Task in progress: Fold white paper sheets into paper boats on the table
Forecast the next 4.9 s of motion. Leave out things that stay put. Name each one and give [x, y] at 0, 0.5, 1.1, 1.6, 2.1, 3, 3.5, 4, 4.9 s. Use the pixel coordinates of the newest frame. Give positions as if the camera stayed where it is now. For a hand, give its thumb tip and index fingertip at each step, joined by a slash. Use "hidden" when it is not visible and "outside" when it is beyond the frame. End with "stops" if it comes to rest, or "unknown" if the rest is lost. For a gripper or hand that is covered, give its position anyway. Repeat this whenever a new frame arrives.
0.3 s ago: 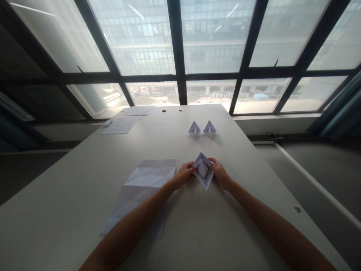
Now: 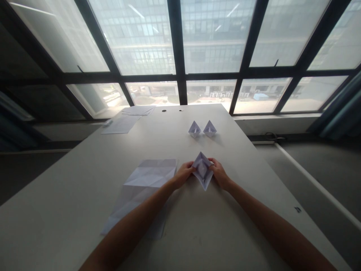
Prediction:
white paper boat: [203, 171] [203, 172] [202, 167] [201, 166] [221, 142] [224, 128] [227, 130] stops
creased white paper sheet: [144, 193] [144, 193] [144, 193] [144, 193] [144, 193] [144, 193] [144, 193] [171, 189] [195, 185]
left hand: [199, 170]/[200, 168] [197, 170]/[200, 169] [187, 160]/[189, 155] [187, 160]/[189, 155] [187, 161]/[189, 157] [187, 164]/[189, 160] [178, 163]/[181, 161] [173, 193]/[175, 177] [193, 185]/[194, 171]
right hand: [208, 166]/[206, 161] [207, 168]/[206, 162] [208, 159]/[209, 164] [202, 165]/[205, 169] [222, 141]/[223, 143] [226, 124]/[229, 126] [231, 135]/[232, 140] unknown

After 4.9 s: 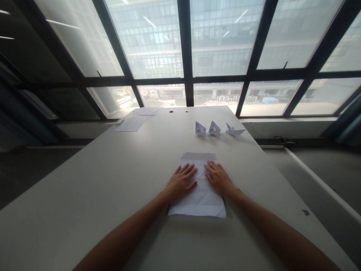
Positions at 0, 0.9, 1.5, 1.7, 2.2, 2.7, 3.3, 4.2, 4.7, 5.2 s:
creased white paper sheet: [199, 181] [201, 188] [203, 187] [203, 180] [203, 180] [203, 180] [203, 180] [201, 176] [203, 169] [209, 171]
right hand: [207, 175]/[204, 166] [210, 181]/[207, 172] [215, 175]/[211, 169] [233, 153]/[234, 149] [244, 136]/[245, 132] [235, 135]/[235, 134] [239, 134]/[238, 133] [210, 176]/[206, 170] [218, 159]/[218, 154] [214, 163]/[210, 153]

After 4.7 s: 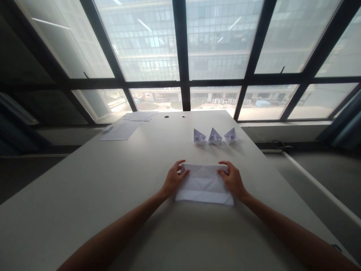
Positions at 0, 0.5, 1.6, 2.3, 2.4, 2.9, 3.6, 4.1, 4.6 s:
creased white paper sheet: [204, 184] [211, 184] [211, 181] [209, 182] stops
left hand: [188, 170]/[186, 162] [211, 187]/[213, 172] [204, 180]/[205, 165] [208, 187]/[210, 171] [208, 187]/[210, 171] unknown
right hand: [219, 169]/[219, 164] [215, 174]/[211, 162] [221, 174]/[221, 163] [211, 183]/[210, 169] [212, 183]/[210, 169] [223, 178]/[213, 164] [223, 179]/[214, 165] [223, 170]/[223, 158] [213, 181]/[209, 181]

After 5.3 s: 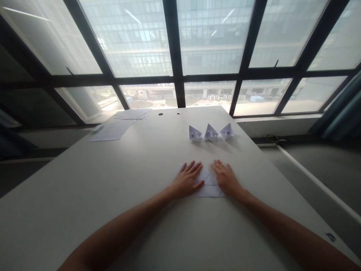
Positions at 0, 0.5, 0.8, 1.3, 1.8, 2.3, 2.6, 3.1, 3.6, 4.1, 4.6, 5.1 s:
creased white paper sheet: [206, 181] [206, 181] [202, 181] [199, 177] [204, 178] [206, 178] [205, 178] [198, 181] [198, 180] [195, 178] [209, 181] [210, 184]
left hand: [204, 183]/[203, 166] [203, 181]/[202, 165] [203, 182]/[202, 165] [194, 170]/[193, 159] [200, 177]/[205, 164] [205, 185]/[208, 169] [204, 180]/[206, 170] [203, 183]/[206, 168] [203, 181]/[204, 166] [188, 163]/[191, 155] [202, 187]/[209, 180] [204, 185]/[209, 181]
right hand: [218, 174]/[210, 165] [211, 179]/[204, 170] [209, 183]/[200, 176] [208, 182]/[201, 176] [210, 179]/[203, 173] [211, 178]/[204, 170] [209, 181]/[204, 177] [206, 180]/[205, 167] [203, 183]/[201, 170] [204, 183]/[201, 171] [213, 174]/[209, 166] [212, 175]/[207, 166]

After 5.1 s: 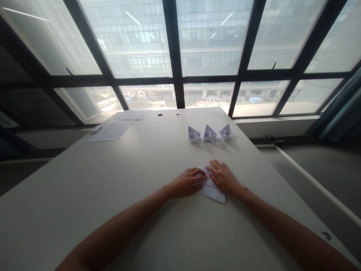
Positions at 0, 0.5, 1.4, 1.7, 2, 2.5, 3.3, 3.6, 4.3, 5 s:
creased white paper sheet: [209, 184] [209, 184] [204, 183] [202, 182] stops
left hand: [203, 185]/[208, 181] [202, 187]/[210, 180] [201, 182]/[209, 177] [200, 180]/[208, 177] [199, 178]/[205, 176] [198, 178]/[203, 168] [196, 177]/[202, 168] [196, 177]/[200, 165] [196, 174]/[199, 163] [199, 178]/[202, 166]
right hand: [211, 175]/[206, 166] [210, 174]/[210, 162] [207, 180]/[205, 183] [206, 184]/[204, 188] [206, 186]/[205, 190] [205, 186]/[205, 189] [206, 183]/[202, 184] [206, 184]/[200, 183] [206, 184]/[200, 183] [208, 188]/[202, 189]

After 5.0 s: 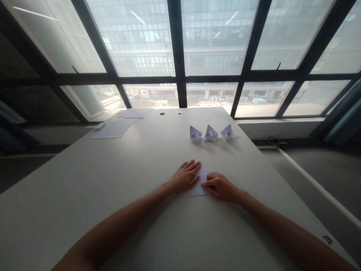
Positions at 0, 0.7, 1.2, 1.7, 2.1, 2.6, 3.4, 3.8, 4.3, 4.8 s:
creased white paper sheet: [201, 182] [202, 183] [204, 182] [205, 179] [203, 178] [202, 171] [204, 171] [204, 171] [204, 172] [203, 168]
left hand: [199, 177]/[203, 165] [200, 182]/[204, 183] [200, 184]/[204, 184] [201, 187]/[204, 182] [193, 174]/[201, 170] [206, 189]/[208, 171] [201, 180]/[201, 165] [201, 183]/[204, 167] [201, 183]/[204, 166] [198, 174]/[202, 169]
right hand: [207, 188]/[202, 188] [210, 183]/[203, 184] [209, 191]/[207, 187] [211, 182]/[209, 184] [214, 175]/[210, 168] [208, 179]/[204, 169] [210, 177]/[208, 162] [209, 180]/[206, 166] [208, 181]/[206, 166] [213, 172]/[209, 174]

